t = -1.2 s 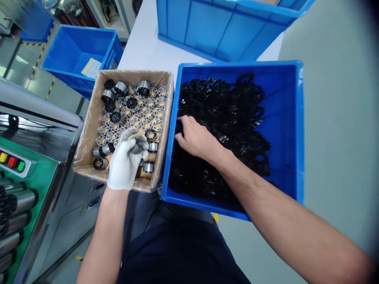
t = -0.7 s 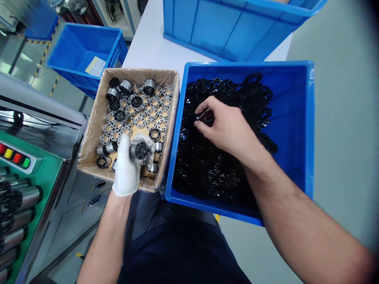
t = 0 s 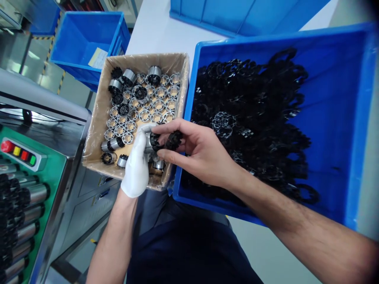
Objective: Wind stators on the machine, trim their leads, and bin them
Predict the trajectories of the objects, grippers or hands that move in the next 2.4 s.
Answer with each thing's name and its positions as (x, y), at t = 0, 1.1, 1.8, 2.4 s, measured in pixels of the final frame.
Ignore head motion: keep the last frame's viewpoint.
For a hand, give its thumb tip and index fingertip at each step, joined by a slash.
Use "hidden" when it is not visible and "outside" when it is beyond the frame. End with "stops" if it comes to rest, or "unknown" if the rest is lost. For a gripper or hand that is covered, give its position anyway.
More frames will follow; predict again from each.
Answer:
steel stator core with black cap: (150, 142) (152, 142) (155, 146) (134, 160)
black plastic end cap: (173, 140) (162, 142) (162, 146) (133, 153)
left hand: (137, 132)/(156, 127) (143, 127)/(152, 127) (149, 132)/(165, 128) (133, 178)/(126, 164)
right hand: (157, 154)/(149, 133) (163, 138)/(160, 134) (164, 140)/(158, 145) (159, 143)/(150, 133)

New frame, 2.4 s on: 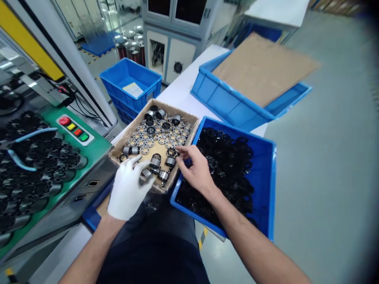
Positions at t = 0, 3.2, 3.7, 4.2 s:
blue-handled wire cutters: (21, 146) (36, 161) (24, 165) outside
right hand: (177, 157)/(172, 148) (24, 159)/(30, 161) (15, 160)/(24, 160) outside

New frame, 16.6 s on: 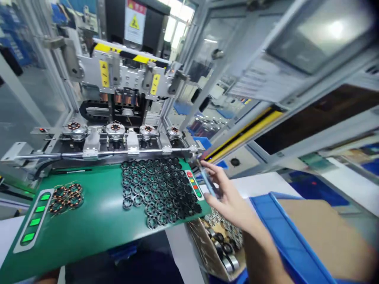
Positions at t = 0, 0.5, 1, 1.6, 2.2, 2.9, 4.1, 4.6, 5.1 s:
blue-handled wire cutters: (204, 175) (177, 172) (174, 180) stops
copper-wound stator: (74, 126) (74, 126) (74, 126) (77, 129) (72, 126) (56, 204) hidden hidden hidden
copper-wound stator: (115, 127) (115, 127) (115, 127) (113, 130) (107, 116) (92, 227) hidden hidden hidden
copper-wound stator: (148, 129) (148, 129) (148, 129) (148, 129) (148, 129) (148, 129) (146, 127) (149, 131) (150, 114)
right hand: (202, 190)/(198, 163) (175, 186)/(171, 173) (148, 152)/(143, 141) (113, 142)/(116, 136) (106, 136)/(111, 134) (96, 233)/(103, 228) (174, 135)/(175, 129) unknown

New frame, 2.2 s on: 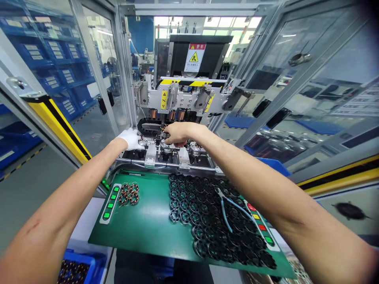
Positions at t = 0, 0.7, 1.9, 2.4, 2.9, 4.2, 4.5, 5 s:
copper-wound stator: (138, 137) (126, 195) hidden hidden hidden hidden hidden hidden
copper-wound stator: (166, 132) (147, 223) hidden hidden hidden hidden hidden hidden
copper-wound stator: (200, 144) (200, 144) (197, 142) (200, 146) (205, 129) hidden hidden hidden
unwound black-capped stator: hidden hidden hidden hidden hidden hidden (174, 217) (156, 246)
unwound black-capped stator: hidden hidden hidden hidden hidden (190, 222) (189, 222) (186, 241)
left hand: (143, 148)/(139, 142) (125, 198)/(121, 198) (202, 151)/(197, 143) (203, 155)/(197, 147) (211, 142)/(201, 134) (145, 242)/(146, 230) (174, 220)/(176, 216) (163, 252)/(158, 229)
right hand: (164, 148)/(167, 146) (150, 230)/(154, 228) (231, 152)/(232, 146) unknown

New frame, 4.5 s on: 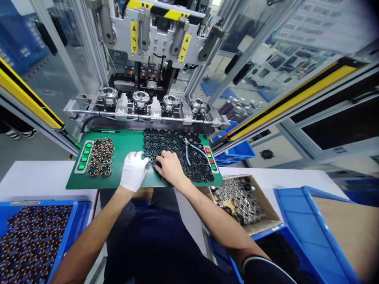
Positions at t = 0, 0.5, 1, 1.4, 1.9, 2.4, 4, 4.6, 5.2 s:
unwound black-capped stator: (146, 162) (129, 178) (126, 178) (124, 180) (127, 178) (131, 183) (111, 87) (114, 91) (110, 88)
unwound black-capped stator: (159, 163) (152, 168) (142, 175) (143, 172) (145, 170) (149, 172) (144, 91) stops
left hand: (146, 164)/(149, 161) (135, 180)/(130, 168) (128, 183)/(126, 174) (128, 182)/(125, 173) (132, 181)/(128, 168) (134, 184)/(133, 175) (111, 98)/(104, 84) (112, 100)/(107, 86) (147, 154)/(147, 152)
right hand: (155, 165)/(156, 164) (149, 176)/(148, 164) (139, 182)/(137, 173) (140, 177)/(139, 169) (144, 176)/(141, 166) (145, 178)/(146, 170) (140, 95)/(147, 87) (143, 104)/(137, 96) (153, 154)/(155, 152)

